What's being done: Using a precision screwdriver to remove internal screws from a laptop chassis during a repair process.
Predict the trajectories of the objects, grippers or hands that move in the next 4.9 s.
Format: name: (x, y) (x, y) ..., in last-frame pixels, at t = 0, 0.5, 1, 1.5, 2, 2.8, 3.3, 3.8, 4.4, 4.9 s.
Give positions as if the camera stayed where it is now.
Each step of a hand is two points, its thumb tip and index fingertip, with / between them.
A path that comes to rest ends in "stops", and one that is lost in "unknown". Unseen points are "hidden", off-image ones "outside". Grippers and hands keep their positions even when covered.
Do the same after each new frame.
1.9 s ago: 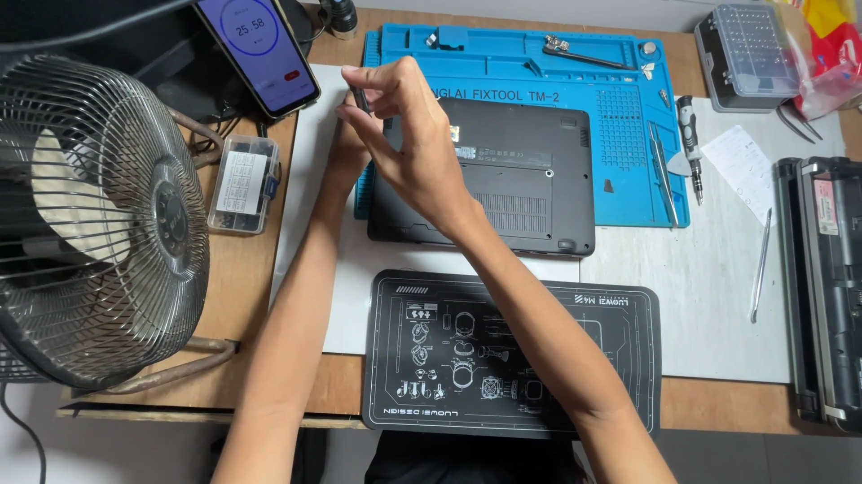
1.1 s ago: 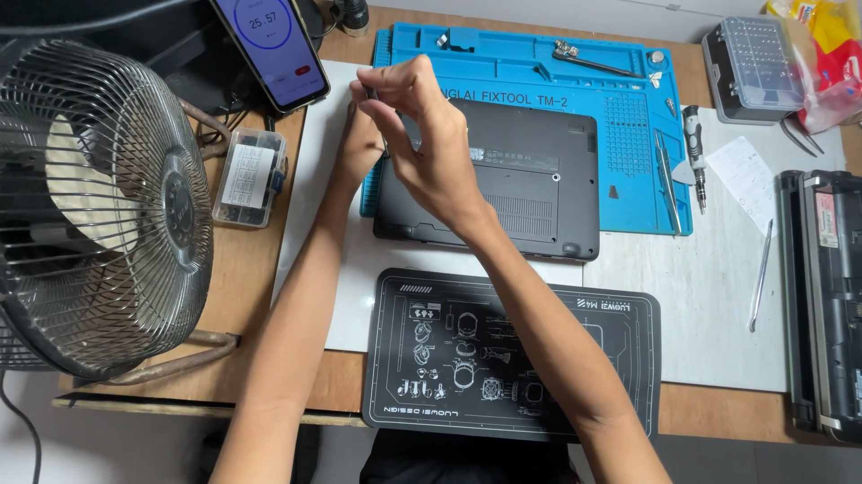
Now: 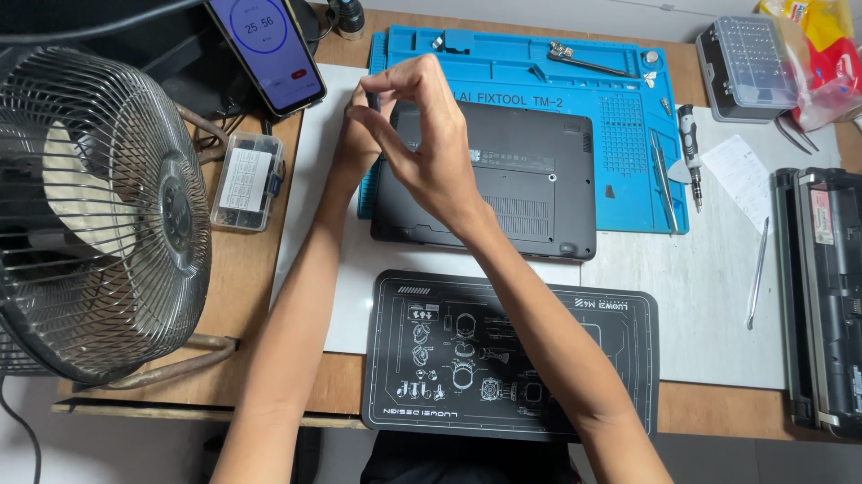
black precision screwdriver with blue cap: (374, 105) (373, 96) (374, 92) (377, 99) (379, 97) (396, 93) (443, 69) (475, 56) stops
left hand: (398, 88)/(401, 88) (395, 86)/(393, 99) (398, 95)/(398, 106) (388, 91)/(396, 98) (388, 89)/(401, 81) (384, 87)/(390, 104) (393, 82)/(411, 91) (419, 109)/(432, 113) (426, 122)/(428, 121) (425, 120)/(424, 122)
right hand: (354, 109)/(370, 86) (364, 104)/(365, 73) (371, 102)/(369, 71) (367, 106)/(374, 75) (371, 104)/(378, 71) (391, 91)/(407, 50) (441, 57)/(480, 19) (486, 36)/(527, 13) (490, 37)/(535, 12) (483, 38)/(535, 14)

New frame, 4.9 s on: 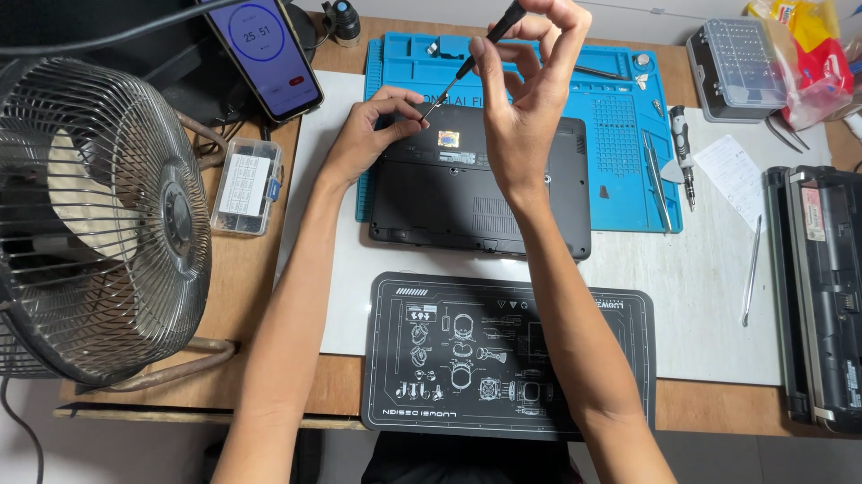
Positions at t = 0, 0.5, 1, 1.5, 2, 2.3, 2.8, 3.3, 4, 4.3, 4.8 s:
black precision screwdriver with blue cap: (471, 62) (477, 57) (458, 62) (469, 55) (480, 52) (477, 53) (472, 43) (452, 27) (454, 33) stops
left hand: (422, 123)/(421, 124) (393, 94)/(398, 96) (392, 94)/(396, 98) (412, 117)/(408, 114) (412, 112)/(413, 115) (412, 113)/(413, 114) (409, 109)/(412, 110) (405, 103)/(407, 105) (391, 85)/(407, 87) stops
right hand: (477, 41)/(526, 18) (491, 40)/(523, 17) (464, 50)/(485, 26) (493, 31)/(536, 10) (503, 30)/(544, 13) (499, 31)/(541, 14) (492, 21)/outside (463, 3)/outside (465, 12)/outside (448, 24)/outside (458, 11)/outside

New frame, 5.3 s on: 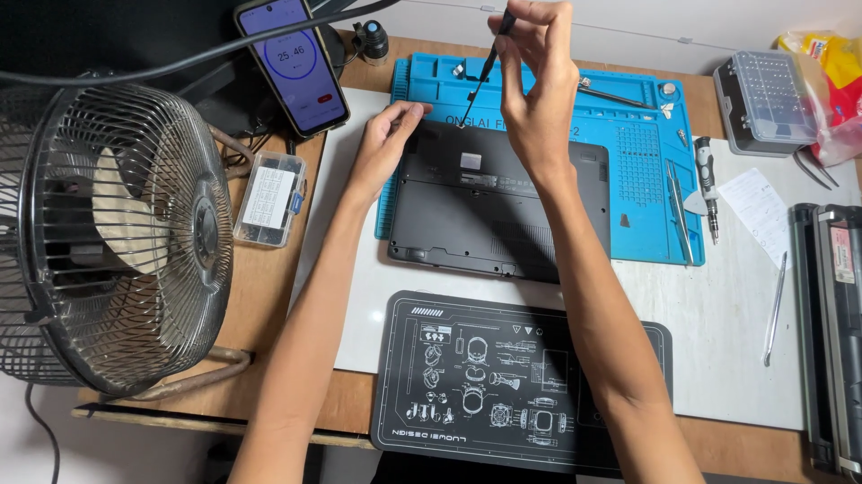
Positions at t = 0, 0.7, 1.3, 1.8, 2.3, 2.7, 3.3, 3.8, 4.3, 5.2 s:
black precision screwdriver with blue cap: (489, 63) (489, 71) (490, 72) (486, 66) (473, 58) (436, 79) (420, 67) (419, 57) (458, 91) (666, 241)
left hand: (418, 106)/(433, 111) (417, 107)/(433, 112) (418, 106)/(434, 112) (416, 105)/(434, 112) (390, 93)/(430, 106) (376, 89)/(425, 103) (382, 89)/(425, 104) (380, 89)/(425, 104) (381, 96)/(427, 105) (403, 100)/(430, 109)
right hand: (500, 39)/(511, 15) (489, 43)/(517, 23) (491, 42)/(518, 22) (498, 39)/(508, 20) (479, 45)/(508, 17) (443, 70)/(463, 41) (425, 48)/(433, 14) (406, 39)/(428, 5) (462, 75)/(497, 33) (686, 232)/(659, 229)

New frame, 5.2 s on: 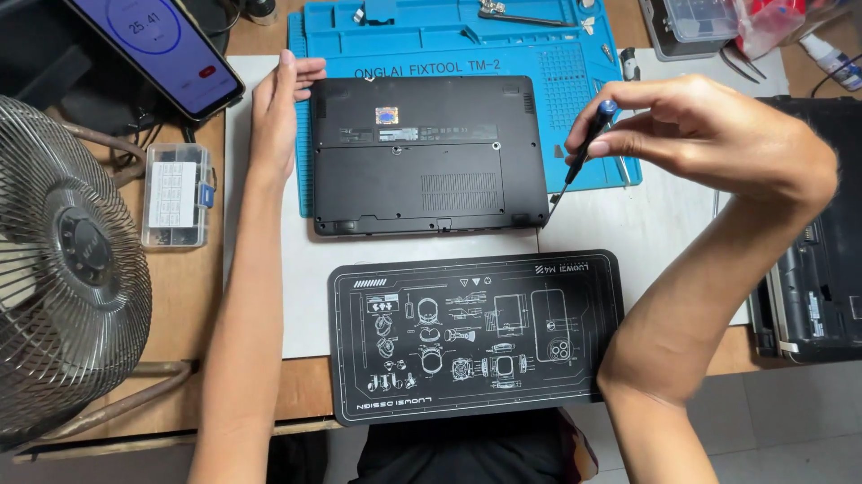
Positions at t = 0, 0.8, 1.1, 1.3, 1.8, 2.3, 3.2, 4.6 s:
black precision screwdriver with blue cap: (576, 163) (601, 173) (599, 172) (596, 171) (596, 177) stops
left hand: (285, 56)/(325, 63) (339, 77)/(346, 71) (506, 160)/(520, 137) (568, 196)/(586, 185) (585, 182)/(608, 186) (595, 213)/(585, 181) (606, 216)/(619, 195) (595, 203)/(603, 190)
right hand: (592, 150)/(570, 152) (620, 171)/(604, 175) (613, 166)/(614, 157) (607, 170)/(608, 161) (608, 175)/(597, 179) (623, 188)/(605, 167) (637, 178)/(602, 174) (619, 193)/(587, 182)

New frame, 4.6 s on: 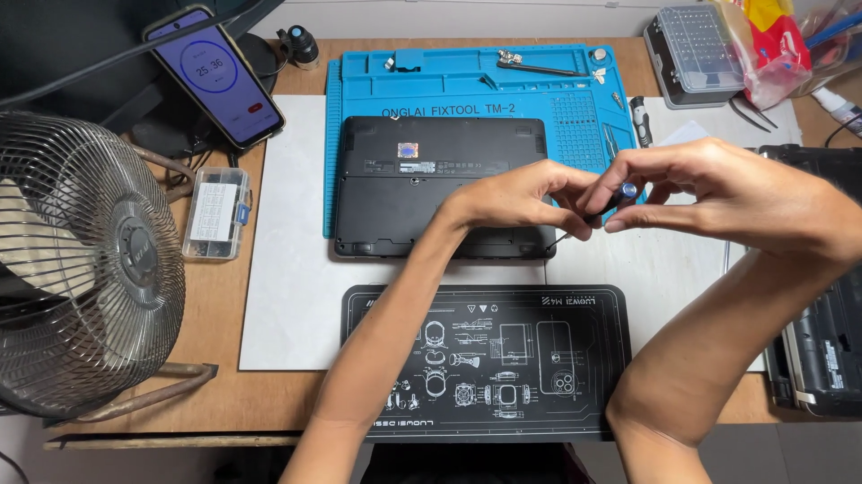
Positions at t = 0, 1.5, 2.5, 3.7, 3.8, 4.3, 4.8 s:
black precision screwdriver with blue cap: (590, 218) (630, 138) (629, 123) (570, 129) (569, 129) (548, 117) (369, 76)
left hand: (593, 237)/(601, 226) (548, 201)/(537, 200) (558, 176)/(561, 173) (327, 123)/(341, 113) (328, 123)/(342, 114) (320, 125)/(338, 109) (313, 135)/(338, 107)
right hand: (612, 228)/(583, 217) (657, 124)/(661, 86) (640, 116)/(645, 85) (586, 110)/(591, 83) (586, 111)/(591, 84) (561, 91)/(579, 43) (382, 46)/(403, 5)

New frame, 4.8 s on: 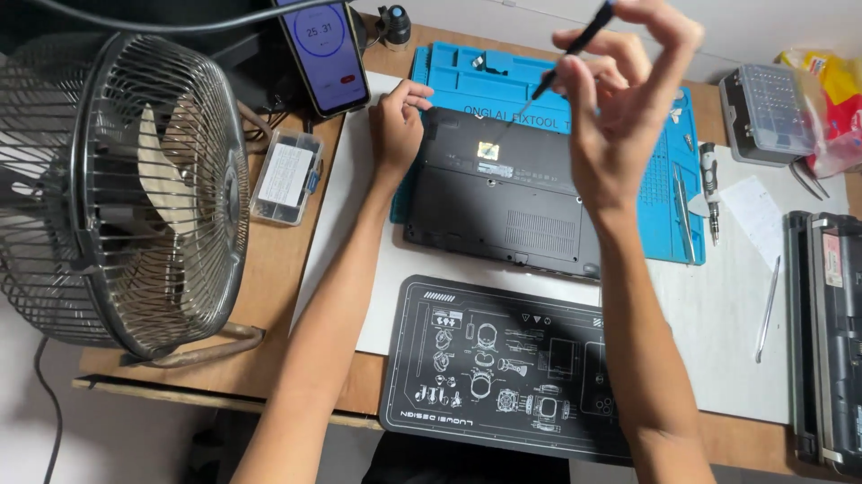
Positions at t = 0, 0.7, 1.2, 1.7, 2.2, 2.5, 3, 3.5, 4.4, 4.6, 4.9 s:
black precision screwdriver with blue cap: (550, 78) (457, 45) (457, 40) (463, 49) (469, 40) (464, 45) (466, 52) stops
right hand: (569, 52)/(623, 19) (470, 29)/outside (463, 17)/outside (453, 25)/(481, 2) (475, 16)/outside (467, 23)/outside (455, 26)/(482, 5) (455, 27)/outside (464, 29)/outside (465, 28)/outside (457, 31)/(471, 1)

